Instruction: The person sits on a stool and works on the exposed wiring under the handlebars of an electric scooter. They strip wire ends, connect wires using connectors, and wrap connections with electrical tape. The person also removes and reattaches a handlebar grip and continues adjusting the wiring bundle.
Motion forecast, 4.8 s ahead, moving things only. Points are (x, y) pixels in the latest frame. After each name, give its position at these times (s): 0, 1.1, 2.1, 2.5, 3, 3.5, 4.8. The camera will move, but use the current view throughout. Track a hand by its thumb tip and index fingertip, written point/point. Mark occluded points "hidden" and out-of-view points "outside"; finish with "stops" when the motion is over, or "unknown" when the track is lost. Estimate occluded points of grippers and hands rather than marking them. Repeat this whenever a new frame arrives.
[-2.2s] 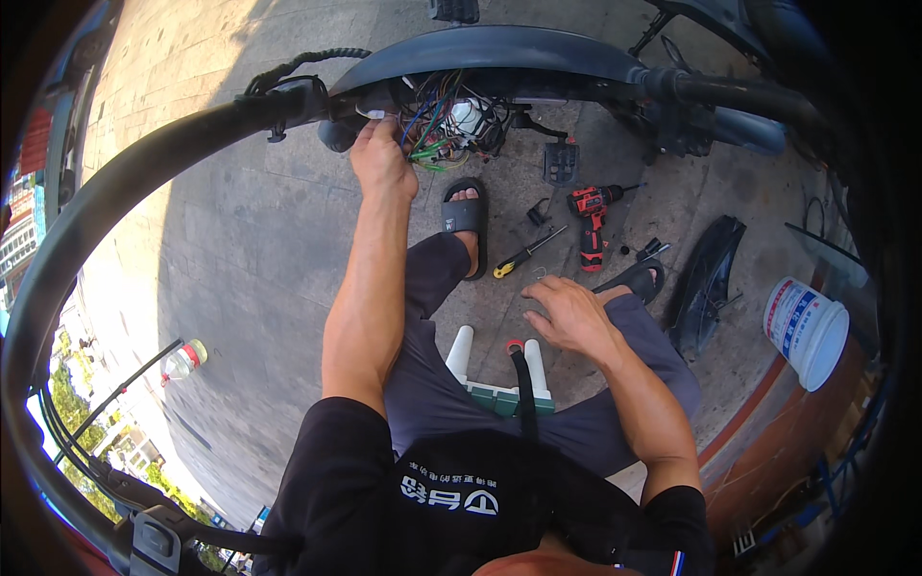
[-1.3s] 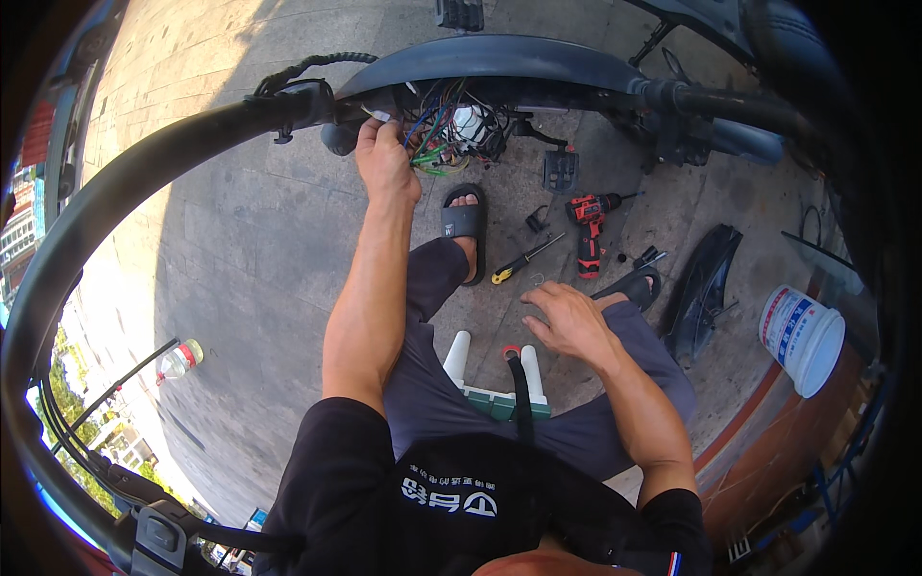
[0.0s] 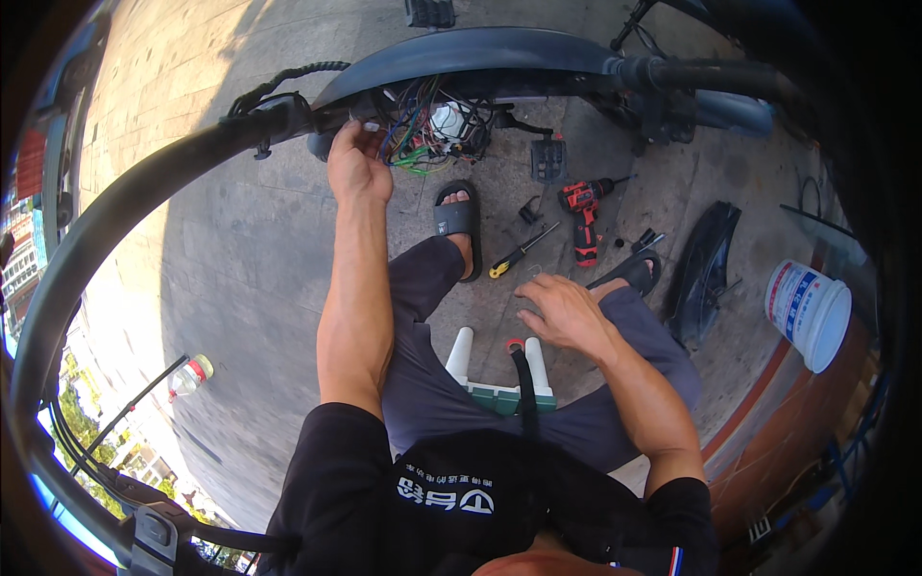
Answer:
white wire connector: (370, 127) (364, 123) (353, 125) (355, 122) (357, 119) (359, 117) (342, 126)
right hand: (524, 315)/(523, 294) (526, 315)/(523, 293) (517, 304)/(514, 281) (511, 300)/(506, 277) (517, 304)/(513, 281) unknown

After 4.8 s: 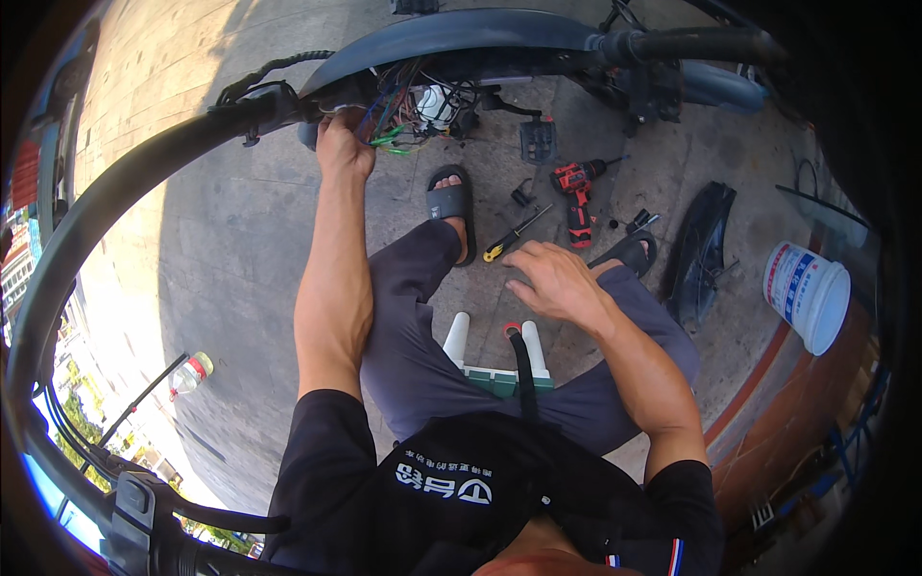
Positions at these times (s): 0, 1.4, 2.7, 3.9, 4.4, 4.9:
white wire connector: (331, 114) (335, 106) (342, 106) (340, 114) (352, 117) (354, 119)
left hand: (345, 107)/(340, 98) (337, 103)/(351, 96) (357, 102)/(357, 96) (360, 115)/(357, 112) (368, 117)/(364, 107) (369, 116)/(368, 109)

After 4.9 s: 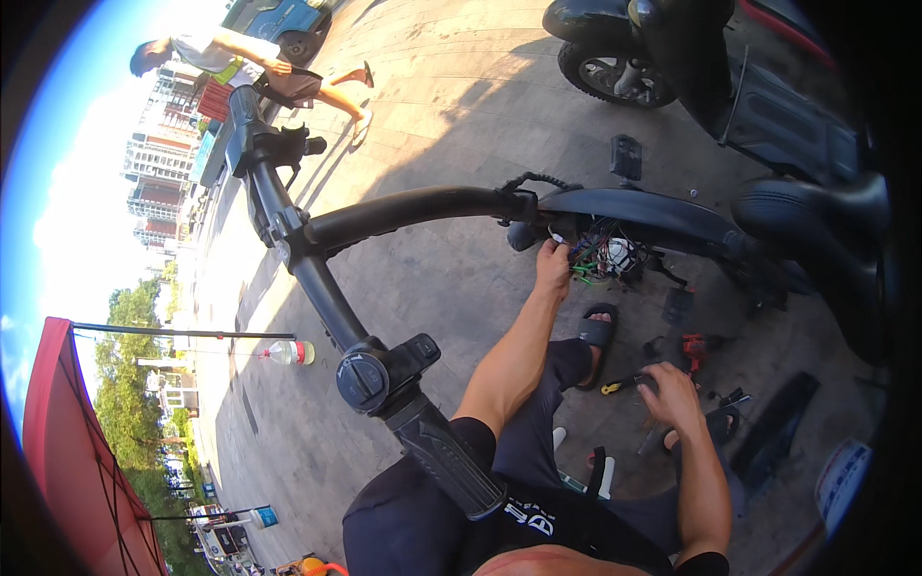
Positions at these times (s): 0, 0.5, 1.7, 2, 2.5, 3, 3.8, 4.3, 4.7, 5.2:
left hand: (569, 240)/(569, 235) (542, 306)/(544, 297) (613, 513)/(612, 507) (615, 517)/(610, 506) (604, 511)/(600, 498) (587, 507)/(586, 497) (586, 496)/(583, 495) (579, 497)/(577, 495) (571, 493)/(571, 491) (566, 506)/(563, 503)
right hand: (643, 390)/(646, 373) (637, 398)/(643, 378) (635, 441)/(634, 436) (596, 362)/(592, 355) (572, 340)/(568, 335) (542, 353)/(540, 349) (550, 354)/(549, 353) (544, 371)/(545, 367) (533, 360)/(533, 359) (502, 413)/(495, 398)

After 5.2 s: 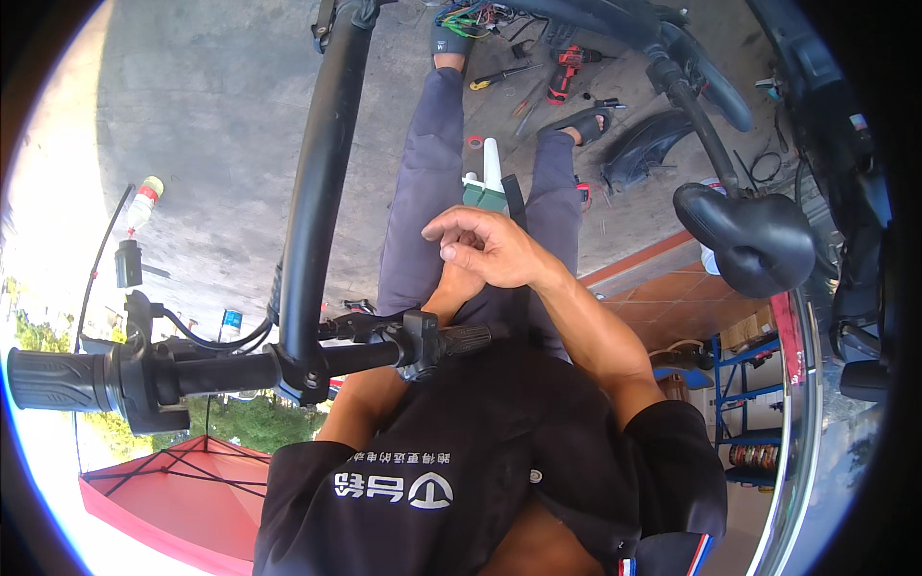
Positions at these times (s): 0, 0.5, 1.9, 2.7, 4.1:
left hand: (489, 246)/(483, 236) (481, 250)/(476, 239) (492, 247)/(489, 238) (493, 250)/(490, 241) (496, 266)/(495, 258)
right hand: (444, 252)/(428, 234) (426, 320)/(401, 293) (429, 373)/(390, 309) (417, 383)/(394, 324) (410, 380)/(385, 322)

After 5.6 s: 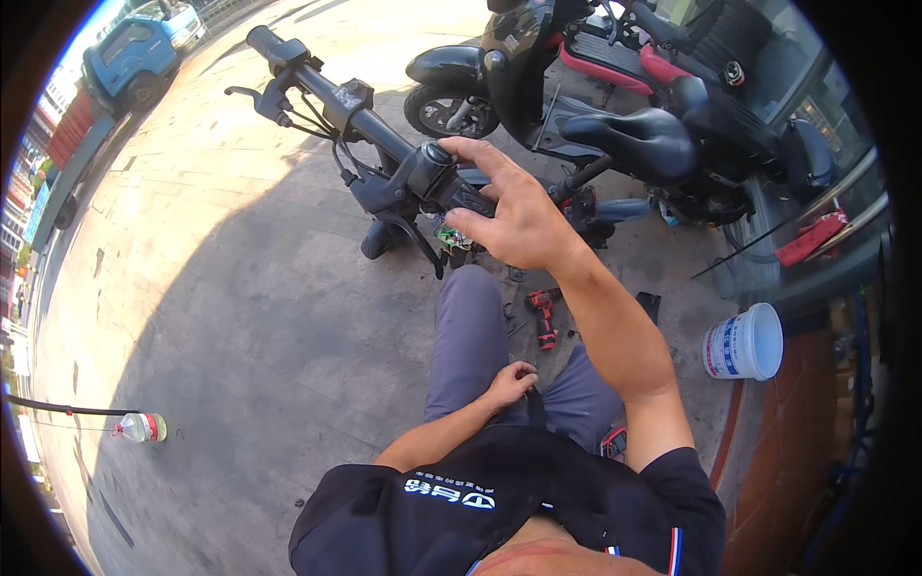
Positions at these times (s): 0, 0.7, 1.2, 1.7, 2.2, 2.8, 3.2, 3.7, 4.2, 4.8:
black scooter handlebar with stem: (360, 118) (358, 116) (363, 122) (358, 119) (356, 114) (357, 116) (356, 116) (306, 79) (295, 47) (256, 50)
left hand: (537, 376)/(535, 372) (538, 374)/(538, 370) (532, 365)/(534, 361) (538, 375)/(538, 370) (537, 375)/(537, 371) (519, 353)/(523, 347) (470, 238)/(500, 213) (304, 215)/(328, 209) (219, 160)/(224, 155) (224, 138)/(203, 136)
right hand: (455, 213)/(443, 145) (428, 129)/(423, 168) (414, 157)/(414, 128) (423, 182)/(419, 131) (426, 169)/(447, 141) (465, 141)/(454, 153) (527, 277)/(523, 286) (536, 307)/(536, 308) (546, 303)/(548, 295) (538, 324)/(537, 313)

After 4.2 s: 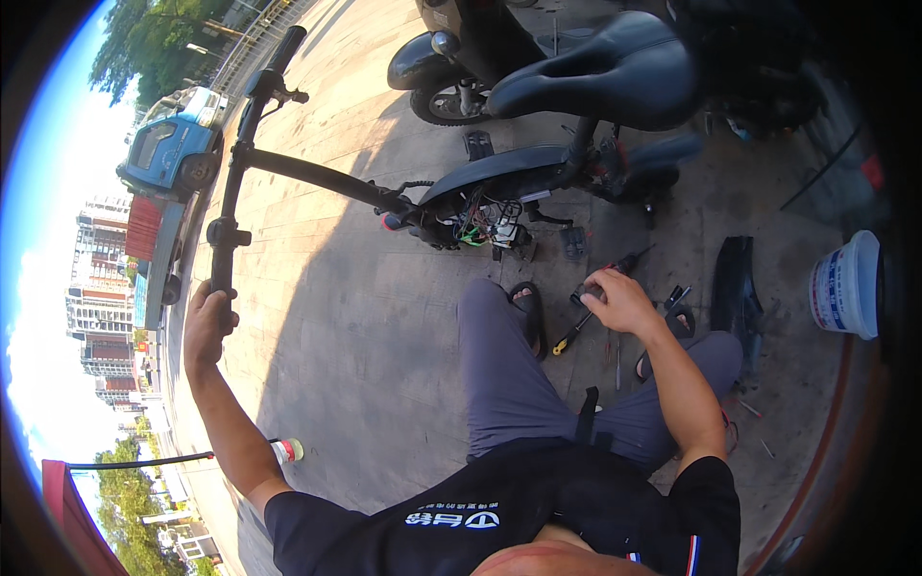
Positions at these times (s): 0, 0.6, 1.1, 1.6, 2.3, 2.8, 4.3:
black scooter handlebar with stem: (241, 156) (217, 171) (216, 175) (222, 172) (249, 134) stops
left hand: (220, 293)/(226, 280) (222, 265)/(210, 268) (210, 260)/(201, 256) (212, 258)/(200, 251) (509, 284)/(509, 258) (609, 292)/(615, 277) (303, 80)/(311, 82)
right hand: (586, 300)/(591, 287) (589, 320)/(590, 304) (600, 307)/(597, 292) (596, 293)/(596, 278) (473, 67)/(479, 60) (496, 112)/(503, 106) (484, 114)/(492, 109)

